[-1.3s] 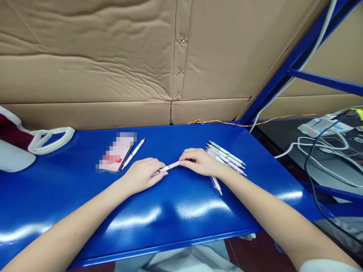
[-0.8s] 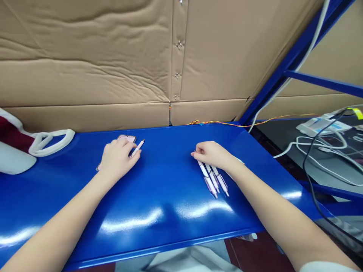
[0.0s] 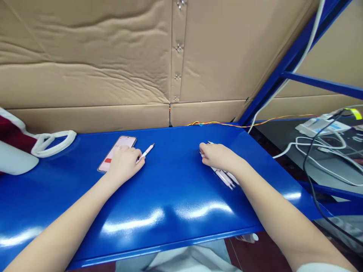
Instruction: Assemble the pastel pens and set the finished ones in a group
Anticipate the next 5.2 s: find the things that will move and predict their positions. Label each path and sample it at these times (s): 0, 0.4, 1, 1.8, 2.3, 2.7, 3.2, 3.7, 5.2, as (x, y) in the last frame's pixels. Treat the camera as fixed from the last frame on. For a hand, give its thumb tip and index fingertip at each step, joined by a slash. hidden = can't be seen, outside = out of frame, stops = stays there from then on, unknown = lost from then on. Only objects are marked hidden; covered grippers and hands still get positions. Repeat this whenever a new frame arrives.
pink and white pen: (142, 156) (160, 166) (165, 168) (164, 167) (164, 169) (164, 169) (164, 168) (158, 165) hidden
left hand: (145, 156)/(140, 159) (158, 168)/(156, 167) (163, 171)/(162, 167) (162, 169)/(162, 168) (163, 171)/(162, 168) (162, 171)/(163, 167) (161, 170)/(160, 169) (155, 166)/(153, 166) (167, 171)/(167, 165)
right hand: (206, 156)/(203, 154) (180, 164)/(178, 163) (176, 169)/(179, 172) (175, 167)/(176, 169) (176, 170)/(176, 170) (176, 170)/(177, 170) (177, 168)/(178, 168) (186, 160)/(186, 161) (173, 171)/(173, 171)

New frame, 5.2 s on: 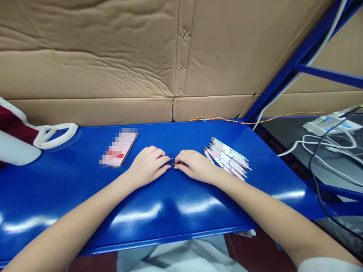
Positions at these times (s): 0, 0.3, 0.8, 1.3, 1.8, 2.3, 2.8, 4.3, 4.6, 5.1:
pink and white pen: hidden (128, 171) (154, 164) (156, 150) (159, 160) (161, 162) (160, 162) stops
left hand: (169, 165)/(169, 160) (170, 166)/(168, 167) (154, 165)/(152, 159) (152, 154)/(153, 152) (155, 163)/(158, 161) (157, 165)/(159, 162) (156, 165)/(159, 163) (157, 168)/(160, 166) stops
right hand: (175, 166)/(175, 166) (178, 167)/(179, 168) (175, 167)/(172, 167) (188, 148)/(185, 150) (181, 158)/(179, 161) (180, 160)/(178, 162) (181, 164)/(174, 153) (179, 163)/(176, 165) stops

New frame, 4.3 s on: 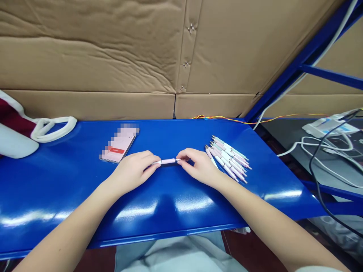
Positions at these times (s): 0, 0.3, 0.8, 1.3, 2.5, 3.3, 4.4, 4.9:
pink and white pen: (162, 162) (162, 161) (162, 161) (163, 162) (163, 163) (178, 162) (198, 152) (198, 152)
mint green and white pen: hidden hidden hidden hidden hidden hidden (234, 152) (180, 161)
left hand: (158, 164)/(161, 163) (159, 164)/(161, 163) (159, 163)/(161, 162) (160, 165)/(161, 163) (160, 165)/(161, 165) (165, 176)/(167, 164) (158, 167)/(160, 161) (165, 169)/(168, 162)
right hand: (180, 160)/(177, 162) (179, 161)/(176, 161) (179, 160)/(177, 161) (177, 162)/(177, 165) (176, 166)/(177, 163) (193, 142)/(192, 148) (230, 145)/(229, 147) (179, 157)/(180, 155)

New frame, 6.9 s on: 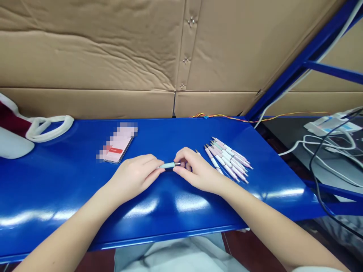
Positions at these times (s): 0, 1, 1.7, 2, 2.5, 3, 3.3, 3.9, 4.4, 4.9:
mint green and white pen: (163, 166) (163, 169) (162, 168) (161, 167) (148, 160) (130, 171) (130, 171) (146, 161) (151, 161) (158, 164)
left hand: (161, 170)/(164, 167) (162, 173)/(165, 170) (162, 172)/(165, 170) (161, 171)/(164, 170) (153, 161)/(151, 163) (171, 170)/(170, 167) (170, 169)/(169, 171) (150, 165)/(146, 159) (148, 164)/(148, 165) (153, 169)/(153, 168)
right hand: (175, 166)/(175, 165) (176, 167)/(174, 172) (180, 166)/(178, 169) (181, 166)/(177, 166) (184, 160)/(182, 160) (176, 168)/(171, 168) (177, 169)/(175, 170) (171, 175)/(174, 173) (180, 160)/(178, 163) (181, 160)/(178, 162)

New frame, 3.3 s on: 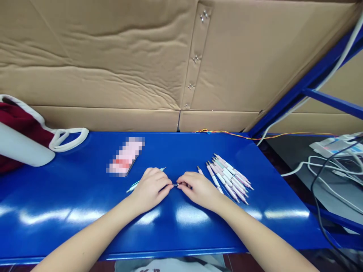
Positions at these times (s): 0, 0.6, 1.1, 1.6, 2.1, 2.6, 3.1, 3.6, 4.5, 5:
mint green and white pen: (136, 185) (150, 176) (155, 177) (161, 181) (163, 183) (160, 180) (160, 182) (162, 184) stops
left hand: (172, 185)/(171, 186) (154, 179)/(150, 173) (152, 179)/(152, 179) (157, 184)/(157, 183) (159, 186)/(159, 184) (156, 183)/(156, 182) (157, 185)/(157, 184) (158, 187)/(159, 185) stops
right hand: (179, 185)/(177, 186) (173, 190)/(176, 188) (182, 177)/(180, 179) (183, 177)/(180, 179) (181, 180)/(178, 182) (184, 182)/(178, 180) (180, 181)/(179, 181) (179, 182)/(177, 183) (178, 183)/(178, 184) (176, 185)/(176, 181)

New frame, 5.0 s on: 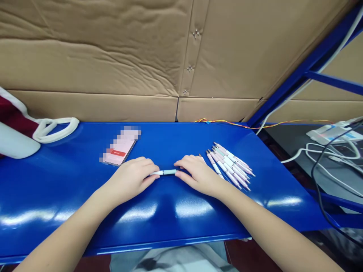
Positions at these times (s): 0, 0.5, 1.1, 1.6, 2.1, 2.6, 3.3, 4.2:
pink and white pen: (201, 157) (201, 157) (201, 157) (201, 157) (201, 176) (167, 171) (166, 175) (164, 174)
mint green and white pen: (162, 172) (163, 172) (163, 173) (148, 158) (147, 159) (145, 156) stops
left hand: (159, 175)/(159, 174) (159, 175)/(159, 175) (159, 175)/(159, 174) (150, 162)/(146, 163) (157, 161)/(150, 158) (163, 174)/(166, 172) (163, 178)/(167, 173) (161, 177)/(164, 174)
right hand: (176, 173)/(176, 170) (177, 172)/(179, 174) (177, 175)/(178, 172) (195, 155)/(196, 149) (197, 150)/(192, 147) (180, 167)/(179, 171) (181, 173)/(184, 180) (179, 174)/(176, 172)

